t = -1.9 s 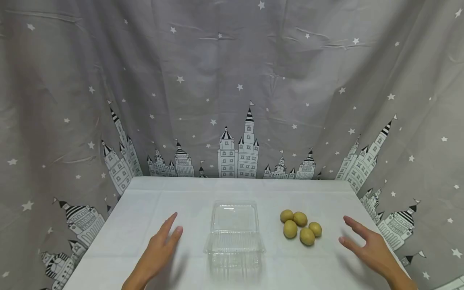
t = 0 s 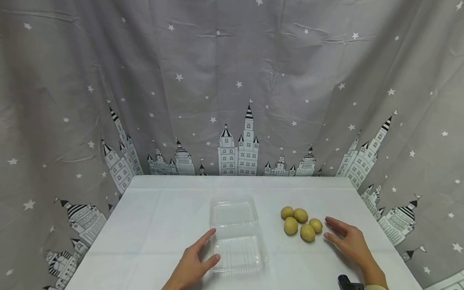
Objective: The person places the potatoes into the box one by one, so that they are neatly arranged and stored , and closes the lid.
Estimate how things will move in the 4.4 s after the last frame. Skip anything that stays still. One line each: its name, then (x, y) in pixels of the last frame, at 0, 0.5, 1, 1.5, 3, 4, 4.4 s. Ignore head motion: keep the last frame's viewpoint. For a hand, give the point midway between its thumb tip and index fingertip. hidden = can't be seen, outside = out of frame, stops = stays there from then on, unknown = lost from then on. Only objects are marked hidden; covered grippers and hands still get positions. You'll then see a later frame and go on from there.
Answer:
small yellow potato: (315, 226) (315, 226) (315, 225) (320, 225) (318, 224) (286, 215) (264, 218)
right hand: (314, 225) (309, 224) (308, 223) (314, 223) (311, 222) (278, 215) (257, 217)

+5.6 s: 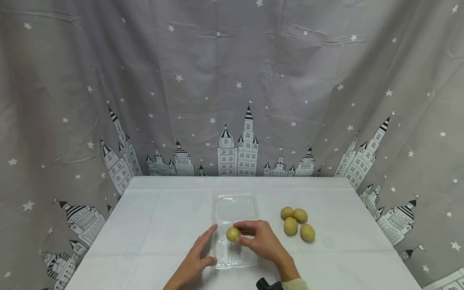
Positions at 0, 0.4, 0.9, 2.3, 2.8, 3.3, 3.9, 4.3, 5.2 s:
small yellow potato: (233, 234) (229, 237) (223, 242) stops
right hand: (226, 232) (221, 235) (214, 239) (220, 233) (236, 225) (260, 223) (294, 223) (310, 229) (305, 230)

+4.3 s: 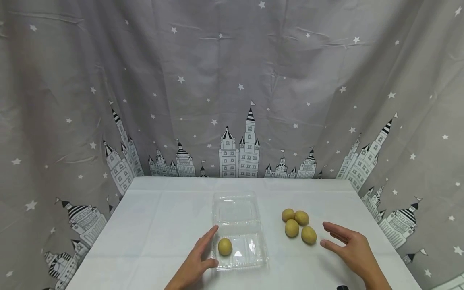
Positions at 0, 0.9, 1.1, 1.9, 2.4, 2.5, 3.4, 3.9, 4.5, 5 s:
small yellow potato: (309, 235) (309, 235) (309, 235) (309, 235) (312, 234) (313, 234) (302, 228) (284, 226) (263, 232) (257, 235)
right hand: (311, 231) (307, 232) (305, 232) (300, 234) (303, 232) (304, 232) (294, 226) (276, 225) (256, 229) (250, 233)

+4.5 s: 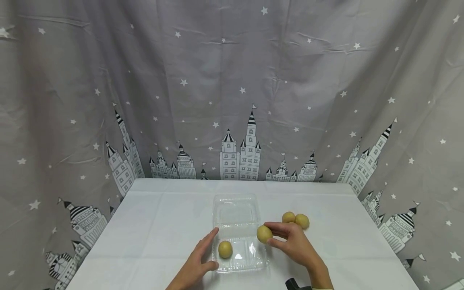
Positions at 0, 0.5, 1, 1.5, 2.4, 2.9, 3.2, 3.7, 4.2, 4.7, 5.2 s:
small yellow potato: (264, 234) (258, 238) (251, 238) (241, 243) (234, 255) (232, 257) (230, 258) (222, 260) (226, 259) stops
right hand: (257, 232) (250, 235) (243, 236) (232, 242) (224, 253) (222, 255) (219, 257) (214, 259) (223, 251) (244, 238) (263, 236)

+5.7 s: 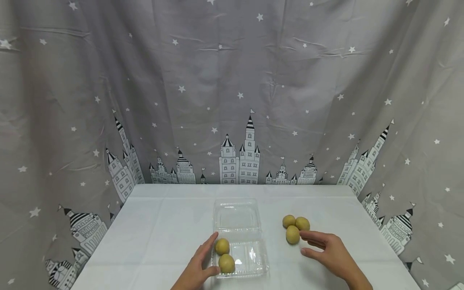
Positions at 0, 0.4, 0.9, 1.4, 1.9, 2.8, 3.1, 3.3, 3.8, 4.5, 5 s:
small yellow potato: (302, 224) (302, 224) (302, 224) (302, 224) (302, 224) (302, 224) (302, 224) (302, 224) (302, 224) (312, 220) (314, 227)
right hand: (291, 241) (301, 240) (306, 240) (306, 237) (305, 232) (296, 221) (294, 222) (294, 222) (295, 222) (305, 219) (307, 225)

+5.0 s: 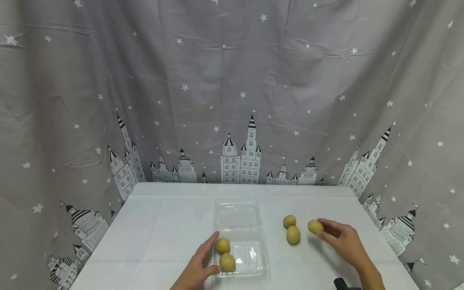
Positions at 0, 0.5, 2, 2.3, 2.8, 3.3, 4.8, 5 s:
small yellow potato: (315, 227) (312, 234) (258, 245) (252, 248) (247, 255) (244, 262) stops
right hand: (308, 225) (304, 232) (251, 243) (245, 247) (237, 253) (235, 260) (232, 256) (237, 248)

